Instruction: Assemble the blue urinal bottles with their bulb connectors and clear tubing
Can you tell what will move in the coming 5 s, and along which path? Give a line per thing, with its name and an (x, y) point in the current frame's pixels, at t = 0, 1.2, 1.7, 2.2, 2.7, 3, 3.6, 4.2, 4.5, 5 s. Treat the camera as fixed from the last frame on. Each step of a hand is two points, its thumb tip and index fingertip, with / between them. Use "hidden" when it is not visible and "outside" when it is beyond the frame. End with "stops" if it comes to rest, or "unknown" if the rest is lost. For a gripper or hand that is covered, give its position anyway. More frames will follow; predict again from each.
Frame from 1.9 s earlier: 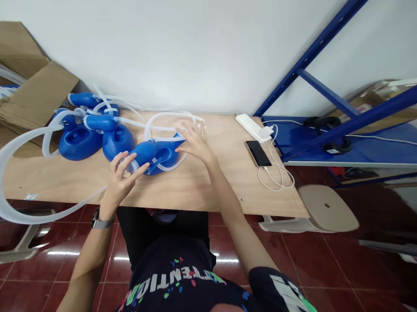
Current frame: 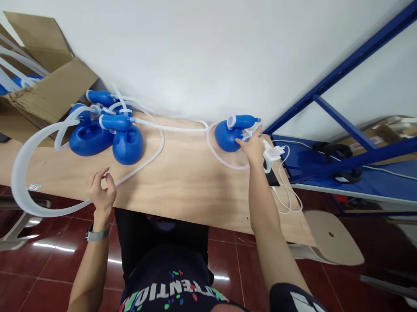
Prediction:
blue bulb connector: (244, 122) (243, 112) stops
clear tubing: (218, 158) (222, 126) stops
blue urinal bottle: (128, 146) (173, 170) (190, 185) (193, 180) (196, 175) (200, 173) stops
blue bulb connector: (116, 122) (177, 151) (190, 163) (177, 157) (183, 169) (186, 170) (187, 165) (185, 184) (197, 171) (178, 166)
clear tubing: (169, 129) (177, 87) (180, 115) (166, 115) (173, 115) stops
translucent white cap: (102, 121) (158, 151) (175, 165) (161, 155) (169, 167) (173, 164) (154, 167) stops
white ring: hidden hidden hidden hidden hidden hidden (176, 164) (170, 187) (157, 168) (162, 167)
left hand: (109, 175)/(109, 169) (179, 174)/(174, 171) (194, 185)/(187, 180) (159, 149)/(161, 143) (173, 164)/(174, 154) (177, 161)/(177, 155) (158, 158)/(150, 151) (170, 193)/(158, 199) (159, 169)/(155, 174) (167, 170)/(173, 152)
right hand: (236, 141)/(262, 126) (214, 194)/(225, 178) (190, 169)/(206, 149) unknown

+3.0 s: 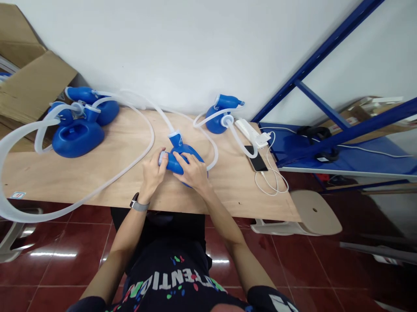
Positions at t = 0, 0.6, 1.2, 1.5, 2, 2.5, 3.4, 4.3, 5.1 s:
blue urinal bottle: (189, 165) (190, 167) (190, 167) (190, 167) (190, 167) (187, 164) (187, 164) (191, 169) (205, 161)
blue bulb connector: (177, 163) (178, 159) (177, 177) (187, 163) (169, 161) (191, 145) (194, 149) (202, 152) (177, 176)
clear tubing: (156, 107) (156, 107) (156, 107) (156, 107) (156, 107) (159, 106) (137, 106) (135, 121) (135, 121)
translucent white cap: (163, 159) (146, 164) stops
white ring: hidden (165, 158) (160, 181) (148, 164) (150, 162) stops
white ring: hidden hidden hidden hidden hidden hidden (172, 131) (167, 146) (158, 156)
left hand: (166, 155)/(167, 150) (149, 155)/(140, 148) (161, 187)/(151, 194) (150, 165)/(147, 170) (157, 164)/(162, 147) (177, 140)/(181, 139) (148, 104)/(152, 112) (177, 144)/(162, 147) (165, 176)/(164, 157)
right hand: (175, 169)/(172, 153) (180, 166)/(176, 147) (187, 174)/(172, 167) (191, 169)/(185, 153) (174, 164)/(170, 146) (183, 152)/(203, 135) (183, 159)/(199, 142) (196, 165)/(201, 144) (193, 175)/(180, 165)

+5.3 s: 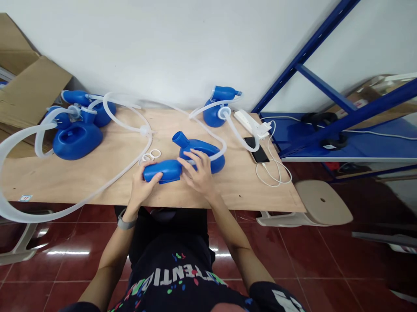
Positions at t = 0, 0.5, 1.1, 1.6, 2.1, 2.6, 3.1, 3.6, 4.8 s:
blue bulb connector: (163, 172) (162, 176) (164, 183) (166, 198) (156, 214) (165, 182) (164, 185) (185, 171) (180, 179)
clear tubing: (121, 124) (124, 129) (124, 128) (123, 129) (127, 118) (134, 105) (126, 136) stops
white ring: (148, 158) (148, 158) (148, 158) (148, 158) (148, 158) (148, 158) (148, 158) (150, 157) (166, 173)
left hand: (161, 173)/(156, 164) (157, 176)/(152, 170) (164, 189)/(156, 177) (161, 195)/(161, 193) (150, 202)/(153, 207) (162, 185)/(155, 174) (161, 187)/(155, 177) (151, 163)/(150, 163) (171, 173)/(174, 163)
right hand: (186, 171)/(176, 162) (181, 168)/(178, 168) (191, 166)/(192, 157) (211, 155)/(196, 169) (243, 129)/(225, 132) (196, 136)/(186, 143) (169, 186)/(165, 167) (186, 181)/(190, 164) (179, 183)/(180, 172)

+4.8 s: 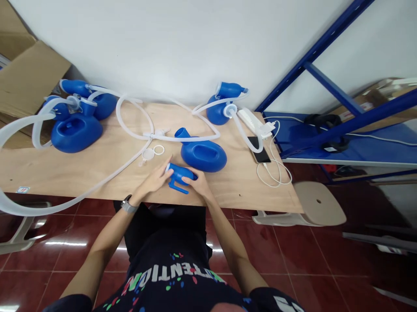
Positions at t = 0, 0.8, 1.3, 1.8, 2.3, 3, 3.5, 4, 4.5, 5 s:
blue bulb connector: (181, 176) (180, 166) (180, 166) (180, 166) (180, 166) (183, 167) (181, 176) (188, 181) (173, 158) (178, 165)
translucent white cap: (148, 154) (148, 154) (148, 154) (148, 154) (149, 156) (152, 155) (169, 168) (175, 173) (157, 159) hidden
white ring: (167, 169) (171, 156) (171, 156) (171, 156) (171, 156) (175, 157) hidden hidden hidden hidden
white ring: (159, 150) (161, 138) (183, 131) stops
left hand: (172, 169)/(176, 159) (166, 135)/(167, 131) (187, 138)/(187, 127) (190, 139)/(188, 125) (149, 161)/(149, 150) (149, 149)/(151, 148) (166, 162)/(176, 160) (178, 179)/(183, 160) (169, 155)/(162, 151) (173, 175)/(174, 174)
right hand: (180, 179)/(181, 168) (201, 151)/(208, 141) (206, 147)/(206, 142) (207, 149)/(207, 143) (194, 160)/(192, 153) (187, 169)/(183, 160) (178, 183)/(178, 169) (183, 186)/(180, 174) (175, 175)/(174, 168) (181, 170)/(179, 168)

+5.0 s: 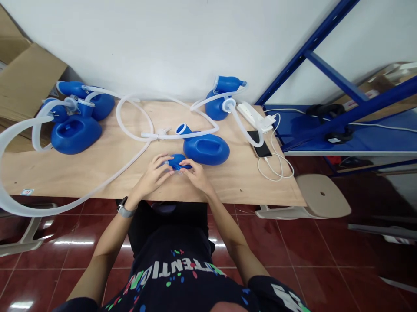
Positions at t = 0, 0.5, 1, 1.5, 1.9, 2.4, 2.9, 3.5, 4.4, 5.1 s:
blue bulb connector: (176, 162) (177, 162) (178, 163) (176, 168) (162, 160) (159, 150) (157, 144) stops
clear tubing: (124, 131) (124, 131) (124, 131) (124, 131) (124, 131) (124, 131) (117, 130) (133, 79) (170, 96) (166, 101)
left hand: (172, 172)/(173, 172) (173, 170)/(175, 168) (175, 171)/(175, 171) (178, 177)/(181, 172) (159, 161)/(156, 153) (161, 140)/(161, 133) (166, 128)/(160, 110) (181, 136)/(188, 117) (184, 128)/(181, 133) (184, 128)/(183, 130)
right hand: (180, 167)/(178, 166) (178, 171)/(178, 168) (180, 169)/(181, 168) (181, 167)/(182, 171) (196, 153)/(197, 146) (201, 142)/(205, 131) (204, 142)/(213, 138) (203, 142)/(213, 140) (203, 145)/(212, 142) (201, 142)/(209, 141)

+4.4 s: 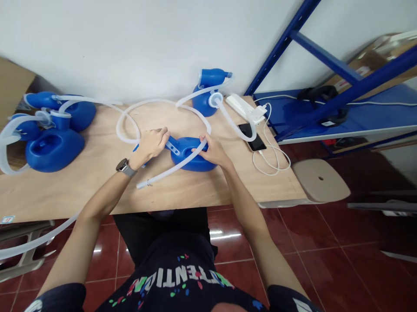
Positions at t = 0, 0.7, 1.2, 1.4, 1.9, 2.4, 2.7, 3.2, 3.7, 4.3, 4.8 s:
blue bulb connector: (138, 151) (138, 151) (138, 151) (138, 151) (138, 151) (138, 151) (138, 151) (141, 158) (140, 164) (113, 181) (144, 180)
clear tubing: (143, 103) (139, 109) (134, 113) (135, 113) (134, 113) (136, 113) (133, 115) (128, 124) (129, 122) (124, 133) (133, 130)
translucent white cap: hidden hidden hidden hidden hidden hidden hidden hidden hidden (103, 194) (131, 197)
left hand: (169, 133)/(168, 137) (169, 132)/(170, 135) (174, 140)/(174, 139) (174, 139)/(174, 138) (177, 143)/(174, 138) (175, 140)/(174, 138) (175, 143)/(175, 134) (144, 164)/(141, 155) (144, 173)/(141, 158) (117, 187)/(109, 173) (147, 194)/(149, 174)

